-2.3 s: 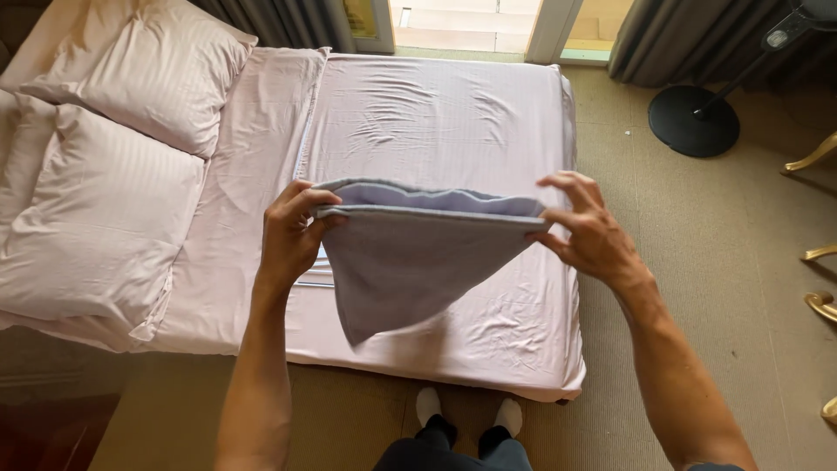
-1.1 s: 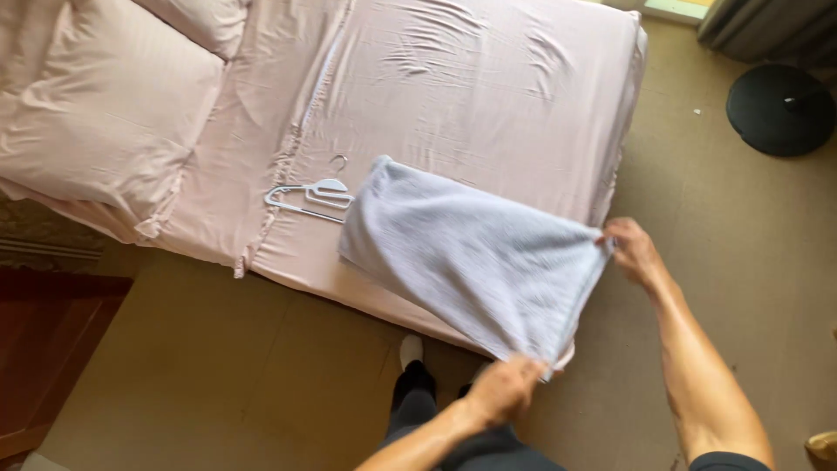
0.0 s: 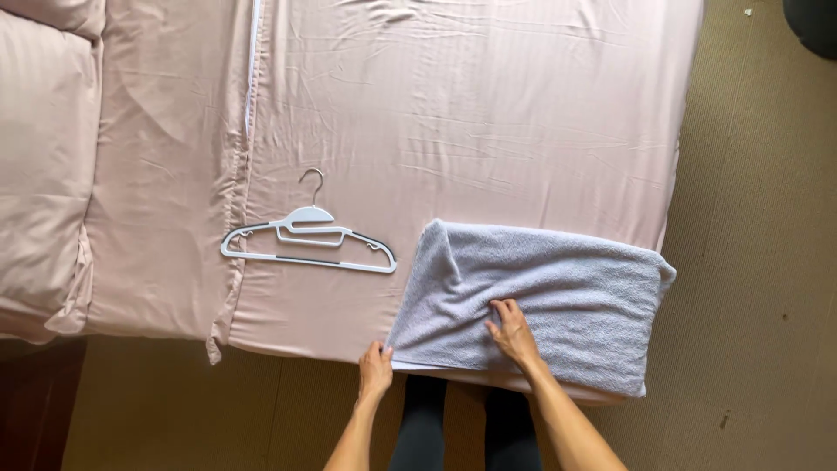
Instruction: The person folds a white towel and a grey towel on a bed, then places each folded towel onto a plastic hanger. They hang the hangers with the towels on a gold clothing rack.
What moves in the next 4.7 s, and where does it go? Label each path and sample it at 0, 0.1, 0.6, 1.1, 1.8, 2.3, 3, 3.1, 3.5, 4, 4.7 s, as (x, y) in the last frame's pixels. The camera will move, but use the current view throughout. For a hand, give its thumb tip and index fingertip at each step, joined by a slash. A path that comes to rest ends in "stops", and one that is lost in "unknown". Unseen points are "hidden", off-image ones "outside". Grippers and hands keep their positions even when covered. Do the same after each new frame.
grey towel: (530, 301) (529, 302) (528, 298) (528, 298) (544, 300) (544, 298) (551, 303) stops
white and grey plastic hanger: (309, 235) (309, 235) (309, 235) (309, 235) (309, 235) (309, 235) (309, 235) (309, 235) (311, 263) (312, 266) (437, 304)
left hand: (387, 340)/(381, 343) (387, 336)/(382, 330) (403, 219)/(412, 226) (421, 209)/(416, 213) (417, 324)/(399, 321) (406, 345)/(400, 340) (383, 366)/(371, 374) (362, 352)/(353, 361) (334, 296)/(331, 296) (306, 276)/(284, 269) (422, 336)/(395, 309)
right hand: (484, 321)/(493, 301) (480, 321)/(492, 299) (480, 327)/(492, 302) (468, 370)/(458, 357) (426, 365)/(415, 348) (413, 377)/(408, 353) (347, 227)/(348, 197) (337, 212)/(313, 180) (330, 240)/(318, 194) (352, 273)/(350, 273) (496, 320)/(492, 314)

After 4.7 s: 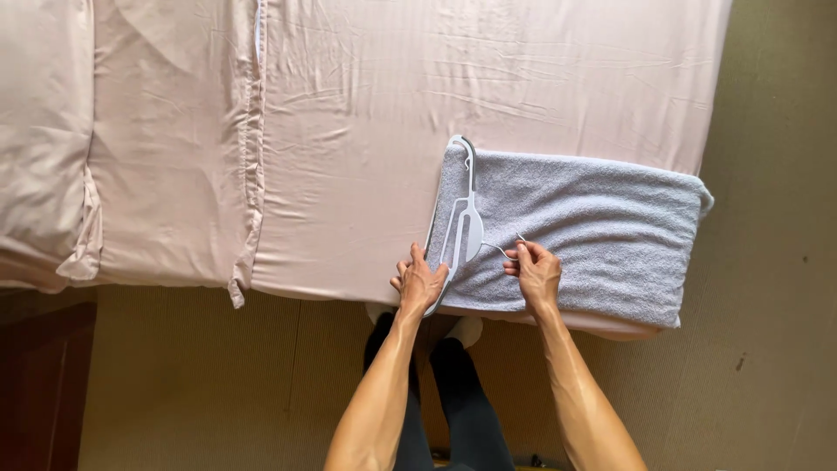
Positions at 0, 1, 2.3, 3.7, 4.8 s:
grey towel: (575, 235) (575, 226) (556, 233) (569, 234) outside
white and grey plastic hanger: (460, 233) (514, 232) (638, 244) (628, 233) outside
left hand: (445, 267)/(415, 242) (443, 266)/(433, 259) (478, 289)/(453, 273) (600, 332)/(586, 337) (820, 459)/(793, 444)
right hand: (523, 244)/(517, 240) (552, 242)/(568, 249) (664, 239)/(663, 255) (657, 251)/(644, 270) unknown

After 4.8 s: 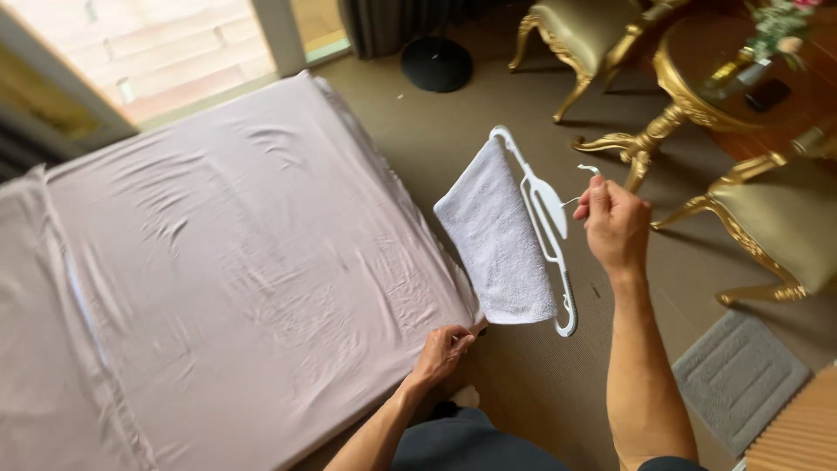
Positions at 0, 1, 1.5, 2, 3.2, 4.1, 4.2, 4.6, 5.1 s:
grey towel: (500, 235) outside outside outside hidden outside outside outside outside
white and grey plastic hanger: (543, 220) outside outside hidden hidden hidden hidden hidden hidden
left hand: (472, 338)/(470, 340) outside outside unknown
right hand: (594, 177)/(581, 205) outside outside unknown

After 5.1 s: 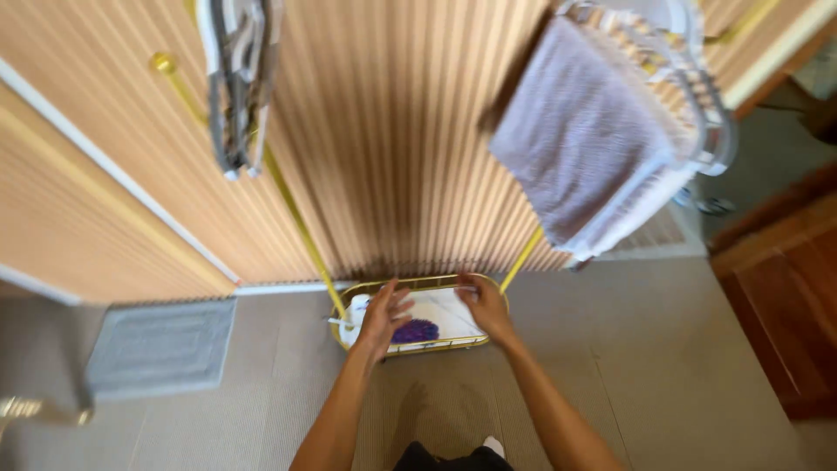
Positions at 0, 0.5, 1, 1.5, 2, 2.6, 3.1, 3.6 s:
grey towel: (582, 137) (582, 137) (600, 140) (565, 142) (418, 155) (291, 180) (305, 168) (311, 199)
white and grey plastic hanger: (654, 59) (654, 59) (627, 60) (588, 52) (422, 48) (250, 55) (284, 105) (284, 143)
white towel on a hanger: (647, 183) (647, 183) (624, 155) (590, 147) (449, 160) (317, 192) (334, 158) (352, 148)
left hand: (388, 285)/(396, 279) (626, 87)/(616, 58) (649, 89)/(622, 67) (619, 82)/(593, 63) (449, 89)/(431, 67) (302, 121)/(257, 93) (308, 218)/(288, 198) (365, 284)/(354, 273)
right hand: (458, 290)/(461, 275) (733, 59)/(750, 24) (663, 60)/(640, 41) (605, 51)/(587, 33) (435, 59)/(427, 38) (264, 73)/(262, 54) (306, 67)/(311, 44) (377, 212)/(373, 180)

